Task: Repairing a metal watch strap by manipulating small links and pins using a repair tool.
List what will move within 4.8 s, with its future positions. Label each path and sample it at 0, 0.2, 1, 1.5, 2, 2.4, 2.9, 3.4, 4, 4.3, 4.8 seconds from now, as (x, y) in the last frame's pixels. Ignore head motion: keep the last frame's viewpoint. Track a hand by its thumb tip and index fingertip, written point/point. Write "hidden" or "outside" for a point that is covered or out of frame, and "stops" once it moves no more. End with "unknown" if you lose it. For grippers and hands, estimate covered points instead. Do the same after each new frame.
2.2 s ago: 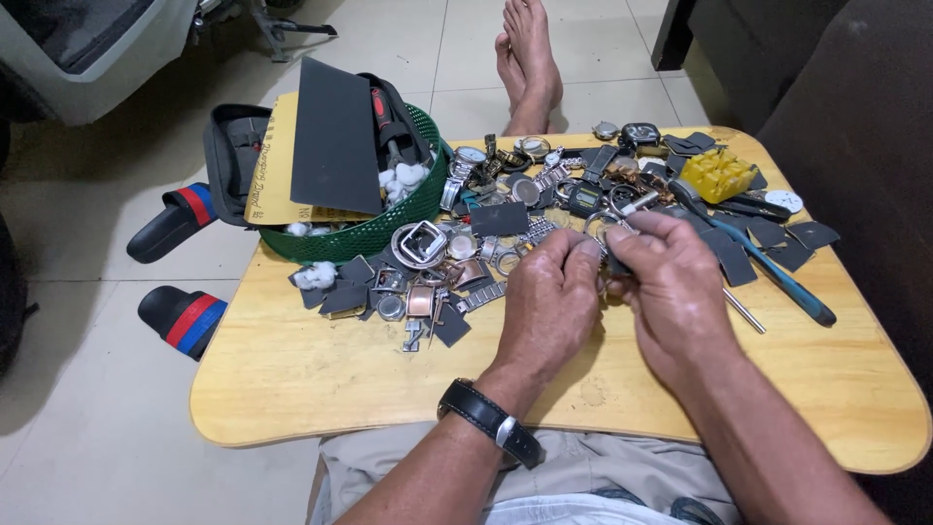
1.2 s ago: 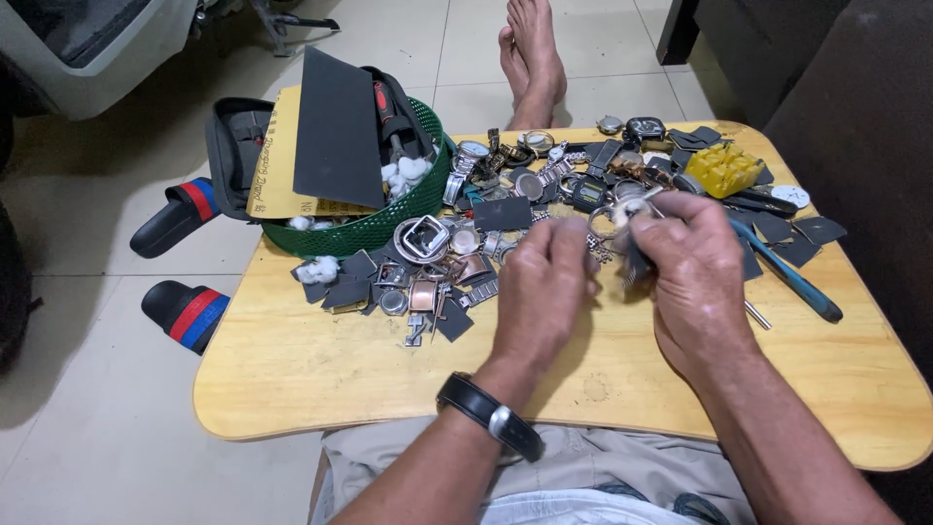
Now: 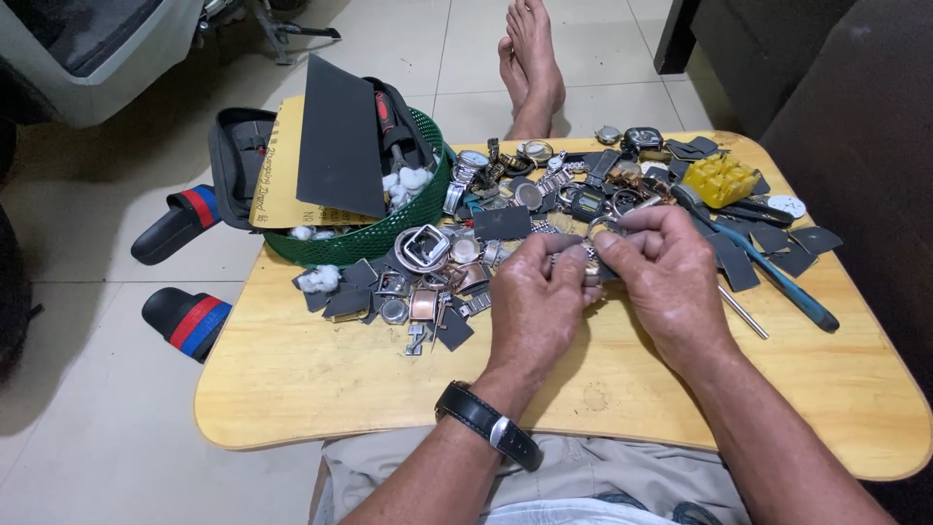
left hand: (572, 253)/(575, 243) (576, 256)/(581, 246) (579, 252)/(596, 248) (585, 261)/(598, 265) (576, 254)/(592, 260) (574, 255)/(594, 259) (583, 260)/(598, 259) (587, 258)/(605, 256) (590, 260)/(605, 260) (587, 262)/(606, 261) (598, 280)/(608, 269)
right hand: (606, 234)/(625, 220) (611, 235)/(628, 214) (606, 225)/(633, 218) (614, 232)/(639, 214) (609, 240)/(631, 213) (596, 241)/(624, 216) (614, 226)/(633, 218) (620, 221)/(643, 213) (620, 214)/(632, 211) (605, 227)/(617, 210) (605, 239)/(617, 221)

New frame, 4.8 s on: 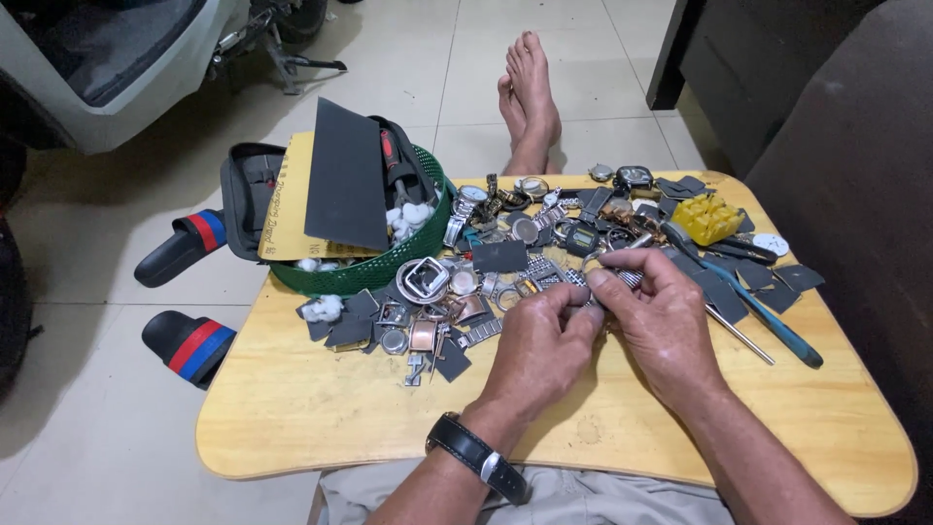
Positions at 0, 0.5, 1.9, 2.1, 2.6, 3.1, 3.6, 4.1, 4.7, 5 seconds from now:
left hand: (591, 319)/(600, 307) (594, 326)/(602, 305) (589, 309)/(596, 311) (601, 310)/(599, 307) (597, 297)/(596, 297) (583, 289)/(593, 300) (576, 285)/(587, 296) (583, 286)/(592, 300) (581, 288)/(588, 296) (576, 285)/(584, 291)
right hand: (597, 278)/(609, 260) (604, 272)/(618, 247) (603, 271)/(625, 253) (608, 270)/(624, 252) (611, 268)/(631, 247) (617, 270)/(627, 250) (596, 276)/(617, 249) (621, 263)/(635, 248) (605, 274)/(623, 250) (612, 271)/(630, 250)

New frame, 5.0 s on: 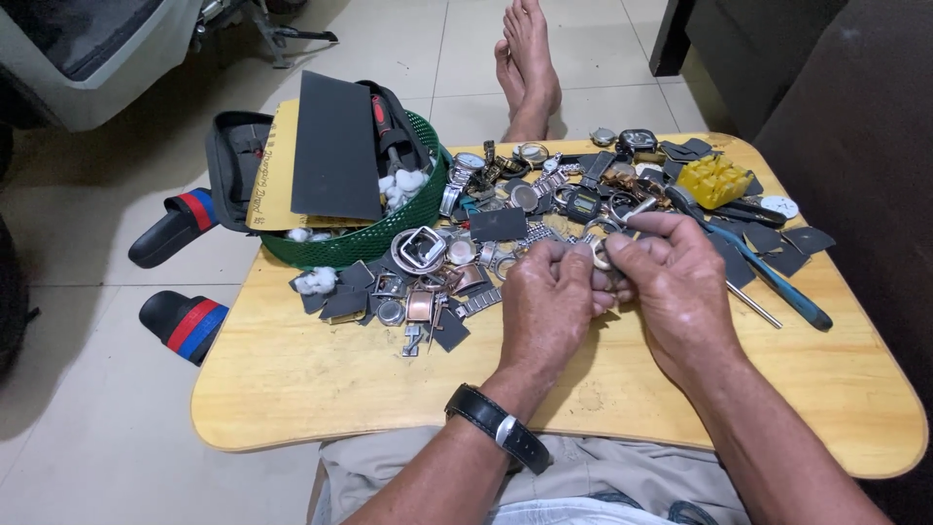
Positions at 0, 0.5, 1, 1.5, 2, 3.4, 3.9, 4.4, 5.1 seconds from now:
left hand: (580, 252)/(589, 259) (591, 259)/(595, 274) (589, 261)/(608, 276) (591, 260)/(608, 274) (585, 262)/(605, 276) (581, 255)/(603, 275) (572, 252)/(595, 274) (595, 262)/(612, 280) (569, 249)/(591, 256)
right hand: (618, 237)/(637, 216) (610, 251)/(623, 226) (614, 229)/(636, 210) (614, 221)/(635, 209) (608, 228)/(630, 212) (598, 225)/(602, 208) (589, 235)/(601, 214) (601, 219)/(619, 209) (600, 236)/(618, 208)

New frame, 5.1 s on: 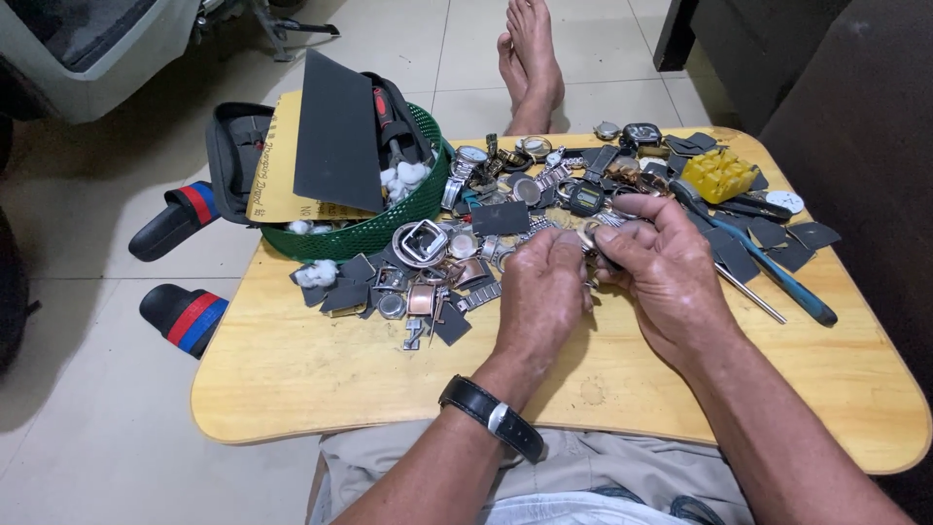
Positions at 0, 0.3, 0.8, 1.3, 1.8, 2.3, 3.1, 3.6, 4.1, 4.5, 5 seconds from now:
silver metal watch with link strap: (592, 244) (604, 245) (596, 241) (600, 241) (604, 253) (613, 257) (609, 256) (611, 257) (613, 262) (613, 268) (599, 256)
left hand: (569, 241)/(591, 249) (583, 243)/(604, 260) (575, 243)/(592, 266) (579, 247)/(597, 274) (579, 246)/(598, 272) (588, 257)/(607, 278) (589, 253)/(605, 275) (587, 254)/(602, 277) (607, 253)/(617, 278) (604, 249)/(620, 282) (577, 240)/(600, 265)
right hand: (601, 229)/(619, 200) (614, 214)/(638, 197) (590, 228)/(620, 197) (613, 215)/(632, 201) (597, 224)/(616, 208) (599, 221)/(623, 206) (612, 216)/(629, 205) (614, 221)/(634, 208) (619, 214)/(641, 202) (611, 221)/(630, 211) (605, 224)/(632, 206)

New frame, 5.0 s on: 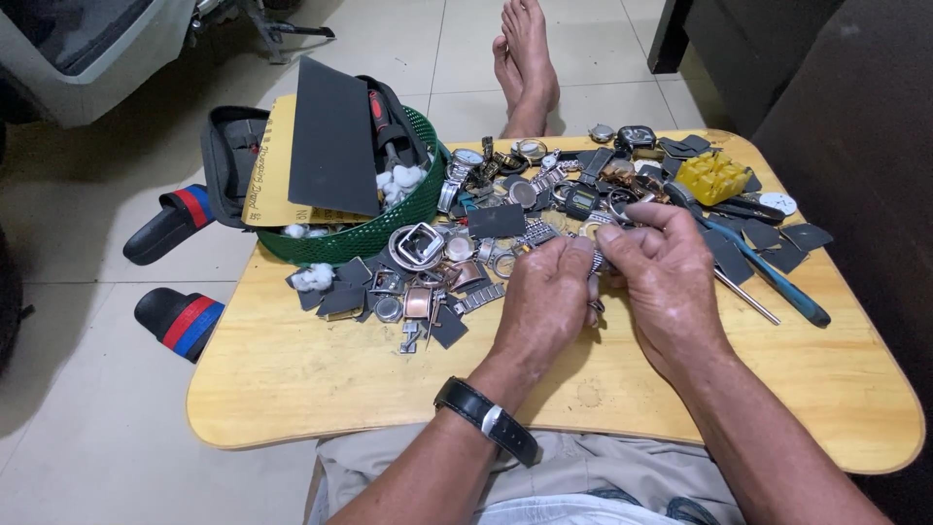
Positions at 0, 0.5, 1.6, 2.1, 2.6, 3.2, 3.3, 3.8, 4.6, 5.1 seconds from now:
silver metal watch with link strap: (599, 260) (606, 256) (615, 272) (623, 272) (620, 266) (609, 263) (615, 265) (607, 252) (605, 260) (604, 262)
left hand: (577, 244)/(600, 269) (586, 243)/(606, 270) (602, 251)/(613, 275) (609, 250)/(614, 287) (599, 258)/(611, 288) (594, 248)/(604, 284) (602, 250)/(608, 287) (596, 254)/(590, 245) (601, 261)/(597, 268) (584, 250)/(595, 256)
right hand: (605, 228)/(631, 210) (622, 213)/(643, 208) (613, 240)/(625, 221) (618, 233)/(626, 222) (625, 232)/(636, 226) (613, 240)/(630, 227) (620, 234)/(636, 222) (614, 232)/(636, 213) (620, 233)/(641, 220) (617, 225)/(635, 217)

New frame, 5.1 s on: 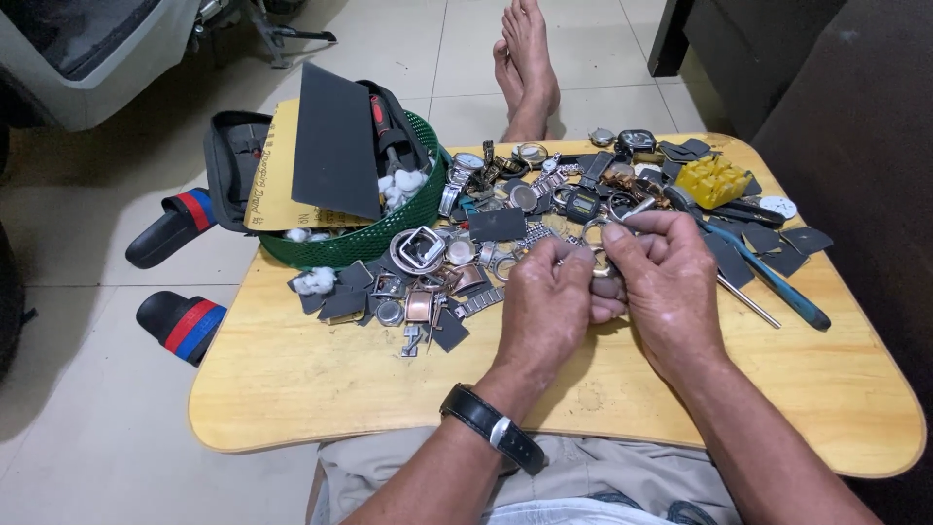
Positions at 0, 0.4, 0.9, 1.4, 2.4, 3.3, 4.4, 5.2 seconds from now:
right hand: (614, 229)/(633, 220) (605, 231)/(632, 219) (597, 239)/(615, 227) (595, 236)/(607, 225) (605, 234)/(627, 222) (602, 240)/(628, 215) (590, 247)/(602, 236) (611, 237)/(616, 231)

